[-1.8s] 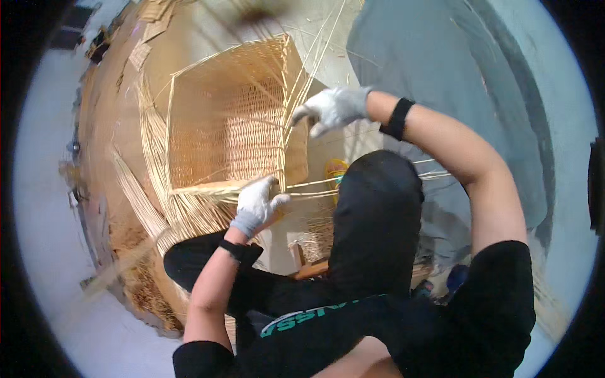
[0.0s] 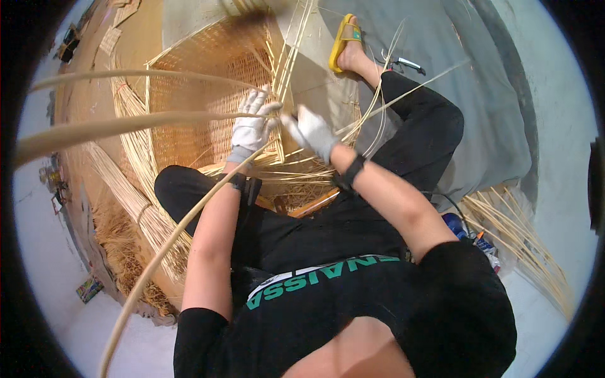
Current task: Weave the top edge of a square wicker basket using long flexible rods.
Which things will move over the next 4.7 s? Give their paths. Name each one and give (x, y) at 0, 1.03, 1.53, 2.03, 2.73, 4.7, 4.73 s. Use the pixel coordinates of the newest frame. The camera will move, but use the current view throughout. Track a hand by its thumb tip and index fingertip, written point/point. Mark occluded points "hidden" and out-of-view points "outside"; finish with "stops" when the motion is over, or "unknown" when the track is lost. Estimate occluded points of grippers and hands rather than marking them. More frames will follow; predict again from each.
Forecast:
square wicker basket: (216, 104) (221, 98) (215, 102) (224, 90) (219, 86) (225, 83) (217, 87)
long flexible wicker rods: (289, 61) (303, 66) (290, 60) (291, 58) (295, 51) (304, 48) (296, 50)
left hand: (276, 119)/(274, 100) (286, 110)/(282, 99) (262, 102)/(274, 100) (278, 100)/(270, 93) (276, 100)/(278, 93) (274, 87)/(275, 72) (272, 88)/(274, 76)
right hand: (279, 119)/(292, 117) (284, 104)/(269, 112) (262, 112)/(270, 92) (291, 40)/(297, 33) (300, 70)/(306, 68) (293, 81)/(279, 87) (293, 81)/(278, 87)

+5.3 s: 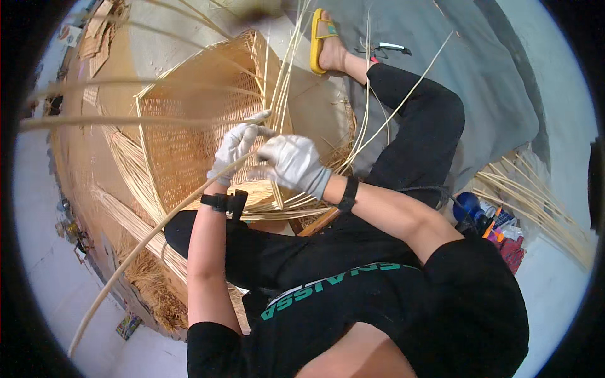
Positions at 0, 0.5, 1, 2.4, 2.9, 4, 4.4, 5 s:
square wicker basket: (208, 123) (207, 131) (207, 135) (209, 130) (216, 118) (206, 123) (206, 130) (215, 134)
long flexible wicker rods: (282, 85) (276, 109) (274, 88) (284, 58) (299, 69) (278, 73) (281, 84) (302, 77)
left hand: (257, 130)/(267, 118) (265, 131)/(262, 122) (264, 131)/(262, 121) (270, 128)/(257, 108) (274, 121)/(278, 99) (274, 115)/(264, 104) (267, 135)/(267, 114) (225, 128)/(263, 125)
right hand: (256, 173)/(260, 155) (241, 93)/(229, 85) (272, 84)/(282, 76) (249, 98)/(229, 81) (294, 113)/(301, 107) (260, 124)/(261, 128) (224, 172)/(236, 178) (266, 133)/(280, 98)

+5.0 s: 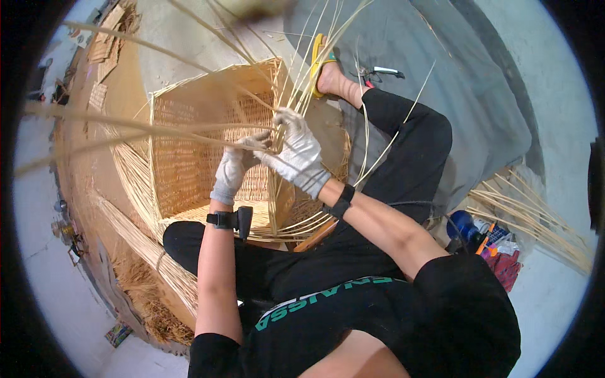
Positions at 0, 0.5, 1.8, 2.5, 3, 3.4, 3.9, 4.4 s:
long flexible wicker rods: (298, 99) (288, 126) (289, 94) (288, 75) (306, 91) (291, 88) (293, 98) (285, 95)
left hand: (226, 144)/(261, 144) (263, 141)/(257, 138) (275, 137)/(274, 128) (272, 141)/(269, 125) (279, 139)/(285, 116) (267, 142)/(278, 126) (289, 132)/(285, 116) (280, 120)/(276, 116)
right hand: (263, 151)/(277, 118) (243, 86)/(235, 71) (279, 106)/(273, 94) (248, 128)/(216, 108) (304, 78)/(305, 71) (268, 108)/(275, 97) (275, 158)/(276, 151) (264, 167)/(275, 150)

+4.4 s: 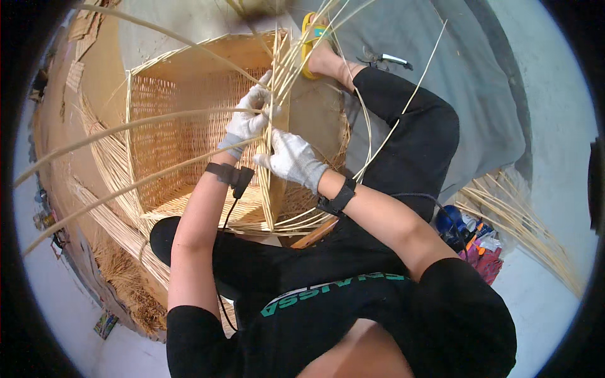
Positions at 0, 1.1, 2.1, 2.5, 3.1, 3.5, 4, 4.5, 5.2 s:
square wicker basket: (202, 132) (200, 128) (199, 126) (199, 133) (203, 133) (202, 129) (204, 127) (203, 117) (197, 136)
long flexible wicker rods: (285, 76) (292, 81) (289, 68) (290, 69) (295, 65) (294, 59) (300, 65) (286, 50) (298, 47)
left hand: (278, 105)/(273, 99) (266, 115)/(271, 93) (268, 92)/(263, 76) (269, 95)/(268, 85) (272, 95)/(270, 84) (268, 95)/(267, 86) (274, 94)/(278, 67) (279, 92)/(277, 76) (275, 136)/(265, 127)
right hand: (257, 157)/(269, 137) (218, 166)/(232, 173) (294, 24)/(295, 24) (290, 34)/(304, 25) (309, 74)/(319, 66) (277, 50)/(277, 34) (300, 29)/(302, 21) (255, 147)/(274, 126) (276, 135)/(283, 121)

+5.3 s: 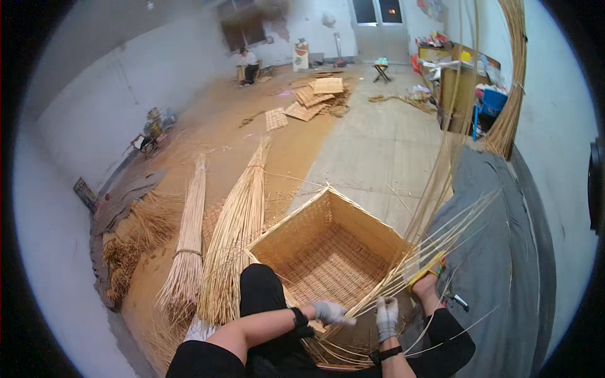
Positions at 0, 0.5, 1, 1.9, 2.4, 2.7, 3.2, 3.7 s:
square wicker basket: (327, 257) (322, 264) (321, 267) (327, 272) (328, 276) (331, 275) (333, 279) (333, 279)
long flexible wicker rods: (411, 265) (406, 265) (410, 272) (407, 286) (409, 277) (412, 277) (404, 282) (410, 276)
left hand: (356, 321)/(344, 315) (338, 339)/(325, 328) (337, 344)/(322, 335) (335, 349)/(324, 339) (373, 311)/(371, 301) (375, 306)/(376, 303) (341, 291)/(346, 280) (363, 280)/(369, 279)
right hand: (378, 298)/(382, 298) (371, 298)/(372, 302) (369, 305)/(370, 313) (368, 311)/(370, 309) (382, 301)/(388, 298) (398, 292)/(391, 291) (372, 276)/(360, 283) (367, 292)/(367, 289)

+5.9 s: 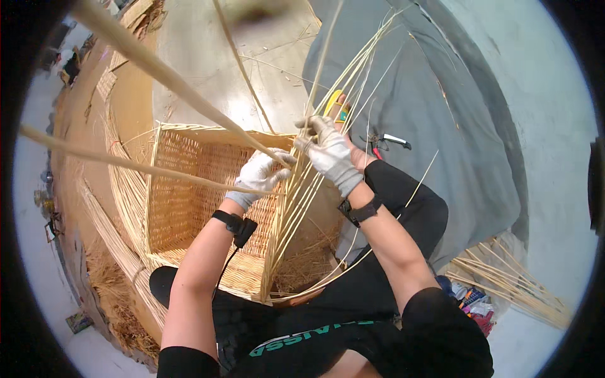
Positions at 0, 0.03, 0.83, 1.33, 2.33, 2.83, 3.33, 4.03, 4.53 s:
long flexible wicker rods: (320, 137) (316, 137) (322, 139) (314, 154) (310, 138) (317, 144) (314, 145) (324, 139) (310, 162)
left hand: (289, 174)/(291, 160) (288, 174)/(289, 158) (285, 175)/(297, 154) (292, 174)/(297, 153) (298, 174)/(295, 156) (299, 171)/(296, 153) (293, 171)/(296, 155) (282, 160)/(292, 144) (290, 181)/(295, 160)
right hand: (297, 141)/(299, 124) (295, 141)/(296, 118) (294, 125)/(310, 129) (269, 218)/(290, 201) (270, 203)/(282, 195) (277, 205)/(293, 198) (289, 182)/(281, 179) (274, 160)/(297, 130) (260, 159)/(261, 134)

